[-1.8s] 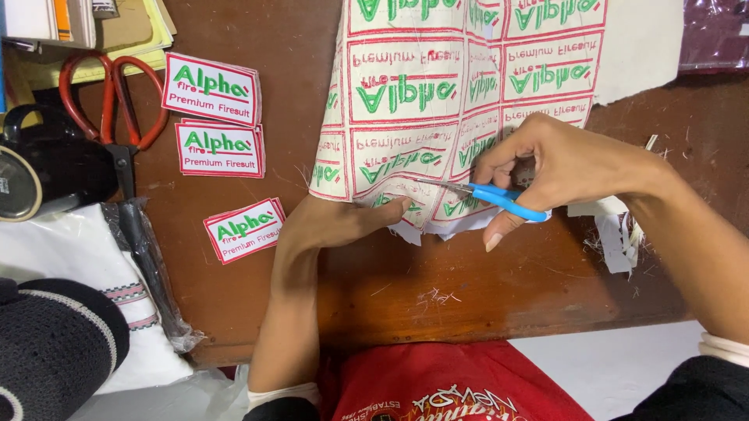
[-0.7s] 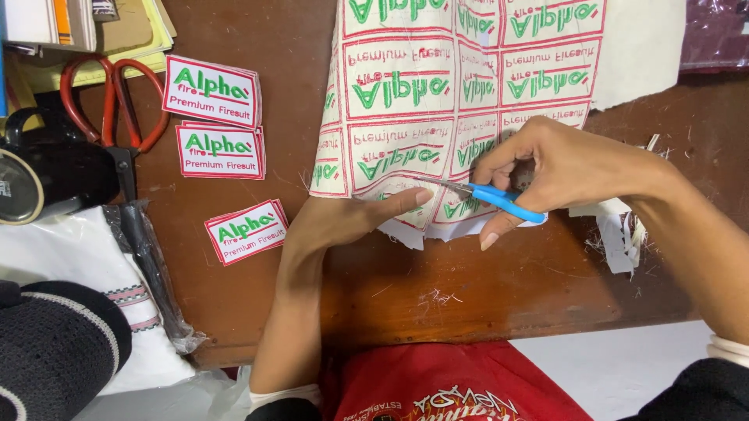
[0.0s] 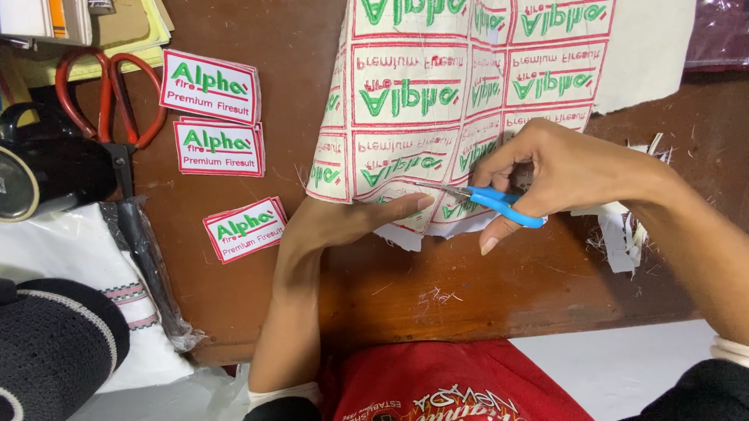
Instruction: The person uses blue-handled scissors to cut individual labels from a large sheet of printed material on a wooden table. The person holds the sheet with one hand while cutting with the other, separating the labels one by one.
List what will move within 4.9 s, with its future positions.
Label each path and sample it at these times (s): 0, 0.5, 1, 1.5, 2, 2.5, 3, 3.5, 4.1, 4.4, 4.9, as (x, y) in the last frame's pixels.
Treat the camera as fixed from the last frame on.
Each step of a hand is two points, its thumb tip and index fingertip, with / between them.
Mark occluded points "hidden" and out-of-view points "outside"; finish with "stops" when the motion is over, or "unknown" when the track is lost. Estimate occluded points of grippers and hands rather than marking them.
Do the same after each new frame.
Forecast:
left hand: (426, 200)/(423, 139) (425, 201)/(425, 142) (425, 204)/(420, 135) (425, 203)/(420, 135) (427, 205)/(424, 139) (428, 204)/(426, 141) (430, 207)/(430, 142) (433, 207)/(432, 141) (430, 211)/(425, 148) stops

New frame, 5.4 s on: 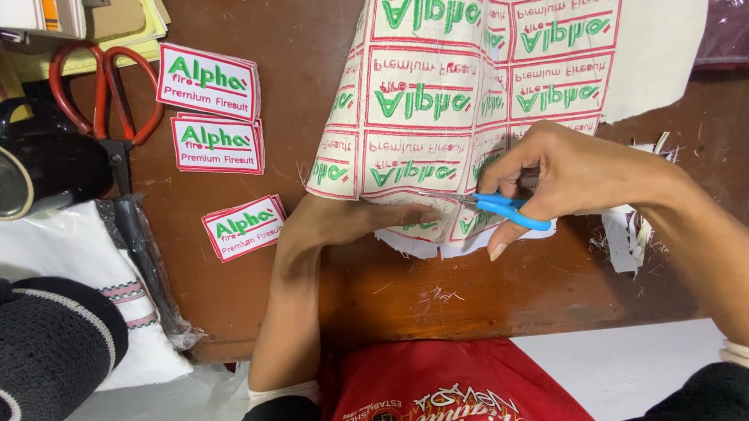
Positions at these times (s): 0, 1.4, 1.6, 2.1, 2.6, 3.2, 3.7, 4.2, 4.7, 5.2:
blue-handled scissors: (495, 205) (488, 206) (489, 206) (487, 206) stops
left hand: (433, 213)/(431, 150) (434, 214)/(433, 146) (434, 214)/(431, 147) (439, 215)/(437, 145) (438, 218)/(439, 152) (441, 218)/(437, 145) (439, 217)/(434, 146) (441, 217)/(439, 152) (443, 219)/(450, 155) (444, 220)/(447, 149)
right hand: (494, 255)/(504, 229) (488, 261)/(491, 231) (485, 258)/(500, 232) (485, 260)/(489, 231) (480, 261)/(490, 232) (485, 260)/(482, 233) (482, 256)/(476, 226) (480, 258)/(479, 232) (478, 261)/(485, 232) (479, 259)/(487, 229)

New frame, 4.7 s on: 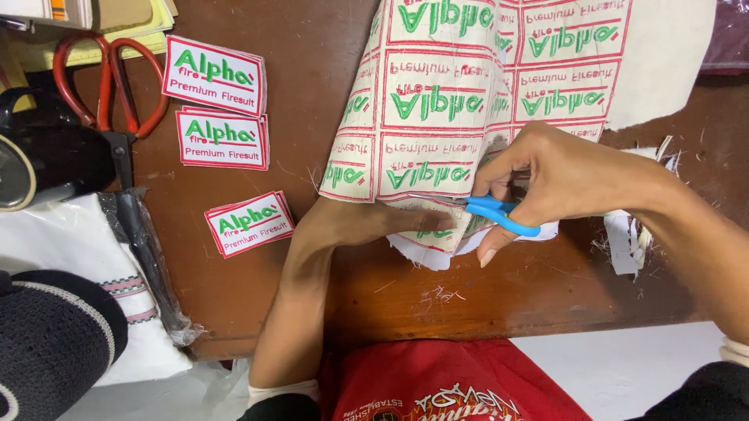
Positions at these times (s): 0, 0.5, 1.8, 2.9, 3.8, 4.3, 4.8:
blue-handled scissors: (486, 208) (488, 207) (488, 185) (497, 199) (468, 204) stops
large sheet of Alpha labels: (504, 110) (503, 109) (496, 102) (496, 112) (482, 110) (475, 112) (474, 113)
single Alpha label with ragged white backing: (429, 223) (430, 226) (386, 192) (399, 223) stops
left hand: (450, 220)/(457, 156) (451, 220)/(455, 150) (366, 163)/(314, 180) (402, 220)/(398, 142) (401, 227)/(404, 150) stops
right hand: (483, 262)/(490, 233) (484, 260)/(492, 230) (478, 233)/(482, 216) (500, 251)/(496, 221) (469, 258)/(474, 224) (465, 259)/(463, 226) (461, 261)/(466, 228)

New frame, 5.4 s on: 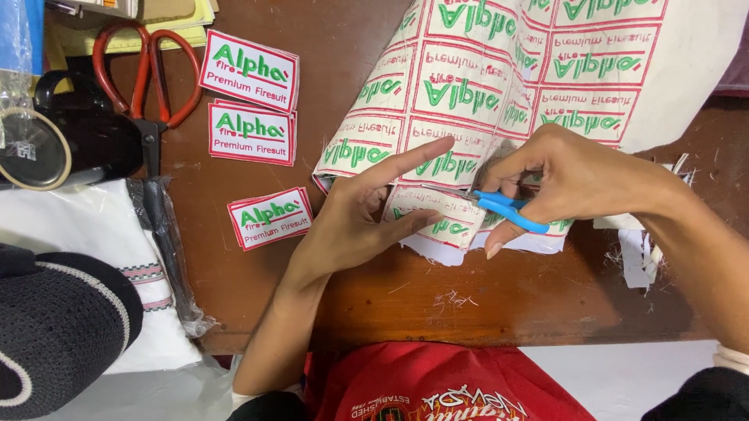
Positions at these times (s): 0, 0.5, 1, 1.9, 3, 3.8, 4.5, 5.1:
blue-handled scissors: (495, 205) (492, 204) (492, 204) (489, 203) (482, 203) stops
right hand: (489, 256)/(499, 227) (489, 257)/(488, 226) (489, 253)/(495, 225) (482, 251)/(500, 227) (474, 257)/(490, 232) (472, 258)/(480, 234) stops

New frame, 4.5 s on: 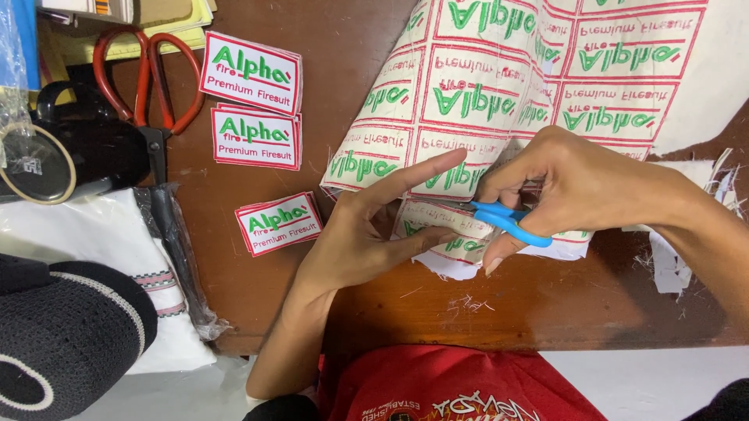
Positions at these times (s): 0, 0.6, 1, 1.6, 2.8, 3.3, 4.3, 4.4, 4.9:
right hand: (483, 272)/(498, 248) (482, 274)/(494, 250) (482, 271)/(498, 249) (483, 272)/(507, 245) (476, 276)/(488, 250) (478, 274)/(492, 251) (475, 278)/(484, 251) stops

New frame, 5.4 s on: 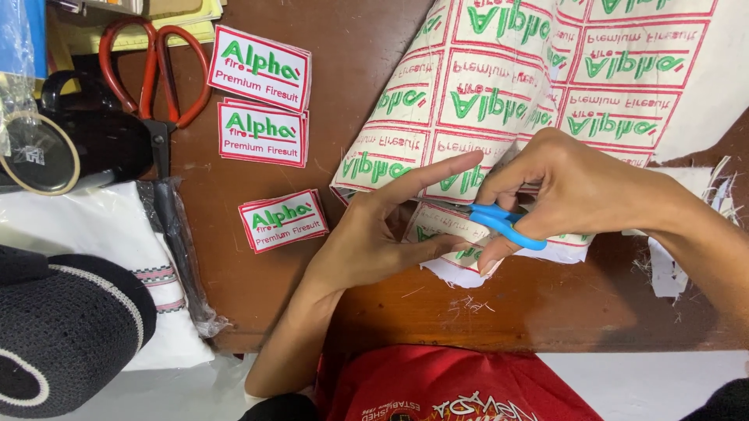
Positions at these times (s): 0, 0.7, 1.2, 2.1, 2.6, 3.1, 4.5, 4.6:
blue-handled scissors: (490, 218) (489, 217) (486, 218) (649, 172) outside (740, 191) (599, 250) (579, 246)
large sheet of Alpha labels: (544, 113) (544, 114) (543, 115) (587, 141) (691, 155) (661, 74) (642, 119) (642, 119)
single Alpha label with ragged white backing: (452, 236) (452, 237) (452, 239) (470, 246) (549, 211) outside (480, 242) (477, 241)
left hand: (464, 242)/(474, 164) (465, 244)/(472, 159) (467, 245)/(474, 161) (471, 255)/(469, 138) (565, 230)/(562, 66) outside (482, 233)/(464, 193) (474, 236)/(455, 200)
right hand: (481, 271)/(486, 249) (480, 273)/(484, 250) (476, 277)/(484, 250) (593, 215)/(623, 174) (680, 194)/(728, 194) (657, 202)/(725, 160) (533, 275)/(550, 246) (522, 279)/(536, 245)

